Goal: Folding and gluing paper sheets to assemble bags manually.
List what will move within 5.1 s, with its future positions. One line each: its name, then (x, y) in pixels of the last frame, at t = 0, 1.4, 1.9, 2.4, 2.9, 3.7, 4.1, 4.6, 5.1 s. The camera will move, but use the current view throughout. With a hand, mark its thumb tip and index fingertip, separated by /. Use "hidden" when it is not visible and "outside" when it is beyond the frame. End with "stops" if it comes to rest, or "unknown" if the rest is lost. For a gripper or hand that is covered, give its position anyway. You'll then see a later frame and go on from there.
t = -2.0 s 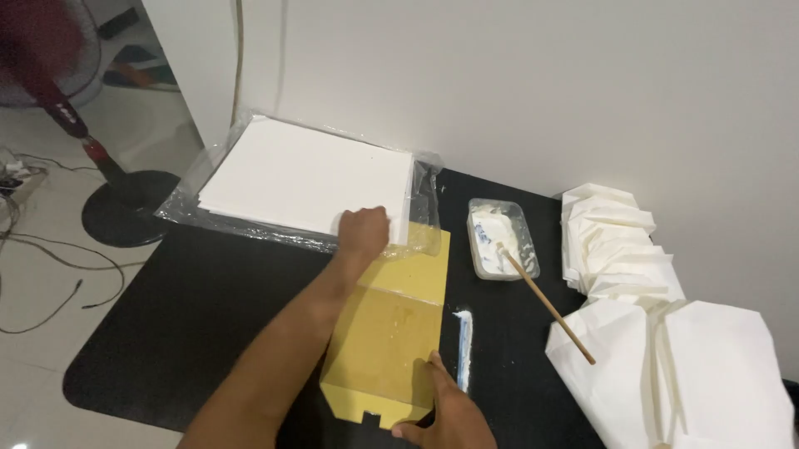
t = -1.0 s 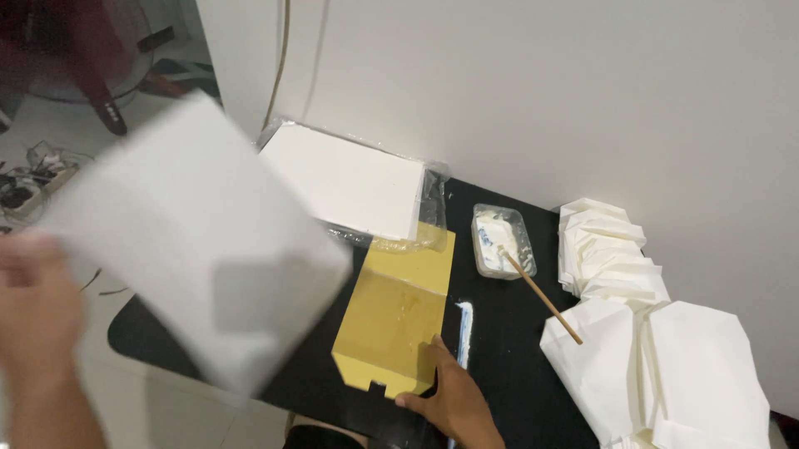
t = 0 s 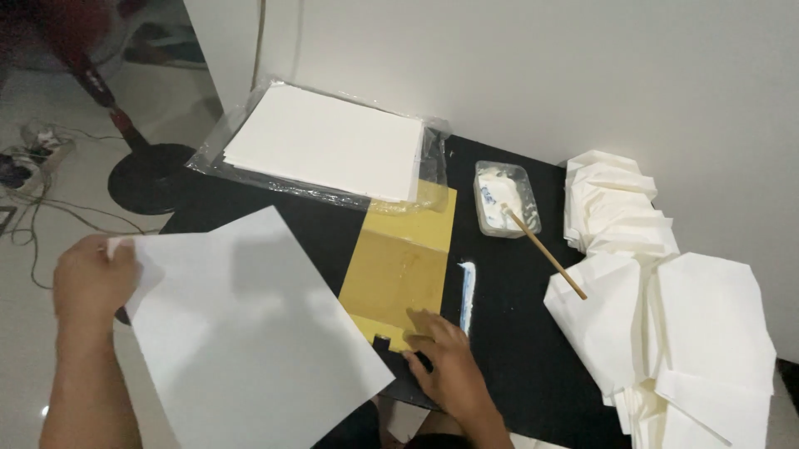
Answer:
white paper sheet: (250, 343) (289, 331) (303, 341) (324, 356) (318, 339) (321, 350) (321, 324) (331, 320) (330, 316)
yellow cardboard template: (399, 269) (402, 262) (393, 277) (392, 277) (388, 282) (394, 286) (397, 280) stops
left hand: (120, 252)/(107, 253) (182, 257)/(180, 249) (211, 306)/(171, 297) (232, 305)/(227, 319) (206, 297)/(187, 301) (311, 328)/(301, 310) (313, 301)/(306, 279) (316, 297)/(310, 271) (318, 298)/(314, 271)
right hand: (410, 357)/(407, 340) (435, 316)/(431, 310) (411, 332)/(406, 327) (402, 346)/(398, 339) (393, 354)/(390, 349) (400, 356)/(397, 350) (401, 361)/(400, 354) (408, 367)/(403, 360) (416, 358)/(414, 358)

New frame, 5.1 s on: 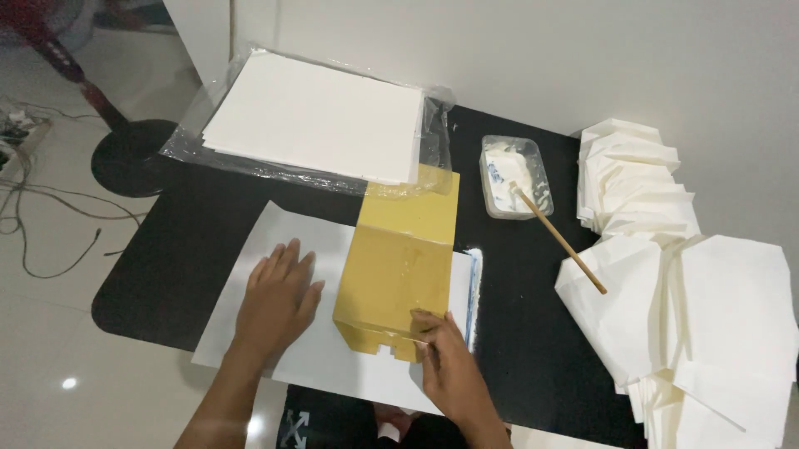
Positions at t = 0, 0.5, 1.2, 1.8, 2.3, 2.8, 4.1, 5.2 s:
white paper sheet: (330, 306) (331, 308) (331, 308) (359, 316) (376, 318) (392, 319) (396, 318) (388, 329)
yellow cardboard template: (399, 264) (398, 267) (398, 267) (404, 267) (412, 263) (411, 225) (411, 225) (406, 230)
left hand: (316, 288)/(311, 258) (317, 286)/(311, 257) (317, 287)/(311, 257) (310, 376)/(333, 357) (366, 294)/(348, 255) (375, 292)/(370, 259) (391, 307)/(390, 266) (386, 349)/(366, 295)
right hand: (421, 348)/(419, 348) (417, 352)/(416, 352) (419, 350)/(417, 349) (407, 359)/(419, 364) (421, 347)/(449, 303) (437, 336)/(443, 298) (416, 343)/(430, 301) (436, 415)/(427, 422)

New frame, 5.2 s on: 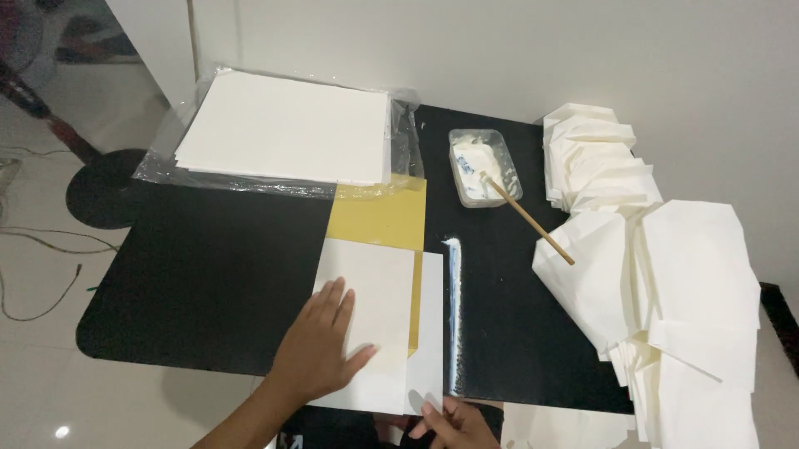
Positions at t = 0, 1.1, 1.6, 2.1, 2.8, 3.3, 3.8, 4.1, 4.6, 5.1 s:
white paper sheet: (375, 327) (362, 341) (360, 332) (360, 323) (368, 313) (368, 310) (370, 311) (371, 310) (368, 312) (379, 314)
yellow cardboard template: (377, 227) (371, 234) (380, 210) stops
left hand: (373, 345)/(349, 296) (375, 325)/(348, 265) (378, 311)/(358, 261) (380, 304)/(404, 280) (390, 288)/(411, 268) (388, 287)/(410, 267) (391, 283)/(412, 268) (387, 284)/(409, 265) (401, 295)/(413, 264) (411, 302)/(427, 282)
right hand: (429, 405)/(423, 413) (411, 332)/(424, 314) (396, 317)/(420, 301) (400, 324)/(411, 293) (400, 375)/(411, 337) (423, 382)/(419, 361) (423, 287)/(418, 262) (416, 331)/(419, 279) (452, 359)/(464, 311) (518, 233)/(526, 220)

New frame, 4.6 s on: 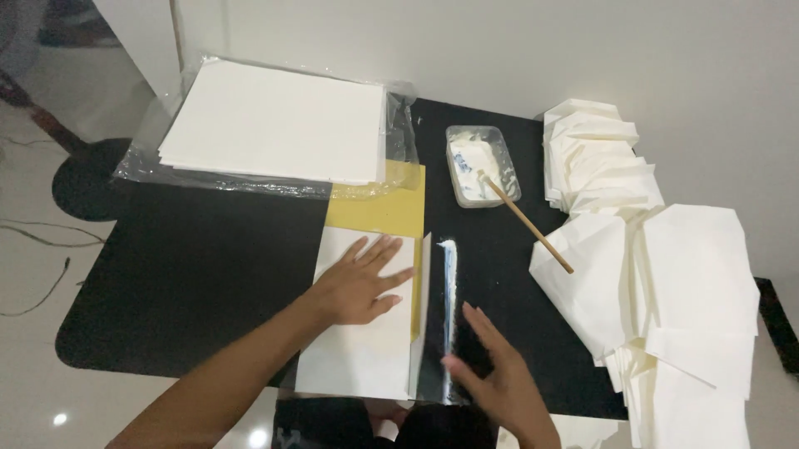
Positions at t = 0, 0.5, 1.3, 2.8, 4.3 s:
white paper sheet: (362, 314) (373, 317) (368, 323) (377, 322) (377, 317)
wooden glue brush: (527, 223) (518, 220) (540, 167) (572, 208) (543, 232)
left hand: (396, 297)/(408, 265) (405, 306)/(422, 284) (407, 316)/(422, 286) (415, 334)/(430, 286) (408, 341)/(428, 297)
right hand: (447, 365)/(460, 315) (516, 235)/(524, 221) (537, 155)/(530, 167) (598, 201)/(581, 199) (529, 232)/(532, 233)

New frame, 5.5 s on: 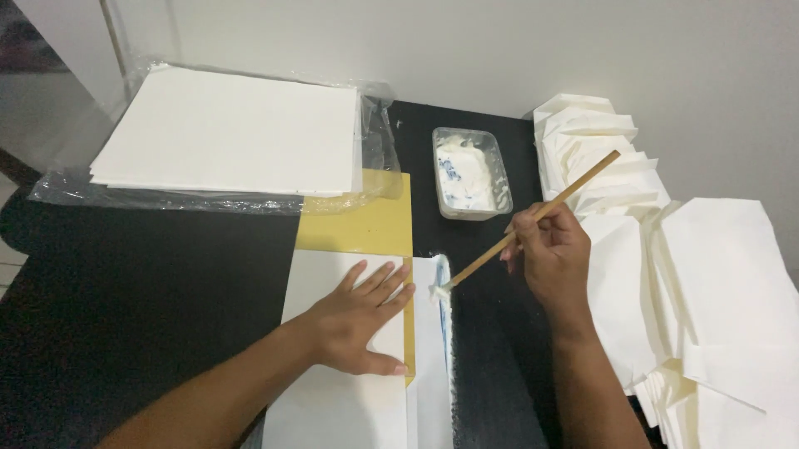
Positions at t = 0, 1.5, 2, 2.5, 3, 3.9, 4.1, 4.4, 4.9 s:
wooden glue brush: (527, 223) (578, 208) (580, 215) (539, 235) (512, 257) (566, 240) (538, 244) (523, 254) (510, 275)
right hand: (521, 217)/(524, 218) (585, 197)/(582, 200) (621, 194)/(597, 201) (528, 230)/(520, 239) (510, 240)/(505, 254) (532, 238)/(529, 236) (516, 246)/(513, 250) (510, 252)/(510, 258) (500, 274)/(505, 264)

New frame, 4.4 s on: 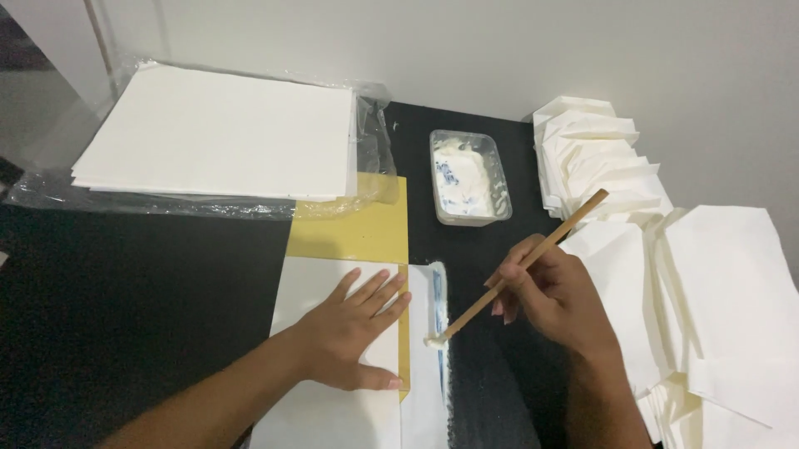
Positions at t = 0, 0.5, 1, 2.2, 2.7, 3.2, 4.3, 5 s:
wooden glue brush: (519, 267) (506, 289) (584, 232) (535, 213) (545, 208) (550, 192) (537, 263) (508, 269)
left hand: (397, 389)/(408, 300) (395, 388)/(408, 300) (399, 388)/(407, 300) (399, 389)/(409, 301) (399, 388)/(409, 301) (401, 385)/(410, 299) (390, 400)/(408, 290) (393, 408)/(408, 294)
right hand: (506, 265)/(506, 271) (496, 288)/(500, 277) (630, 219)/(600, 221) (525, 214)/(531, 209) (556, 204)/(551, 210) (586, 200)/(566, 197) (567, 221)/(534, 231) (523, 235)/(498, 267)

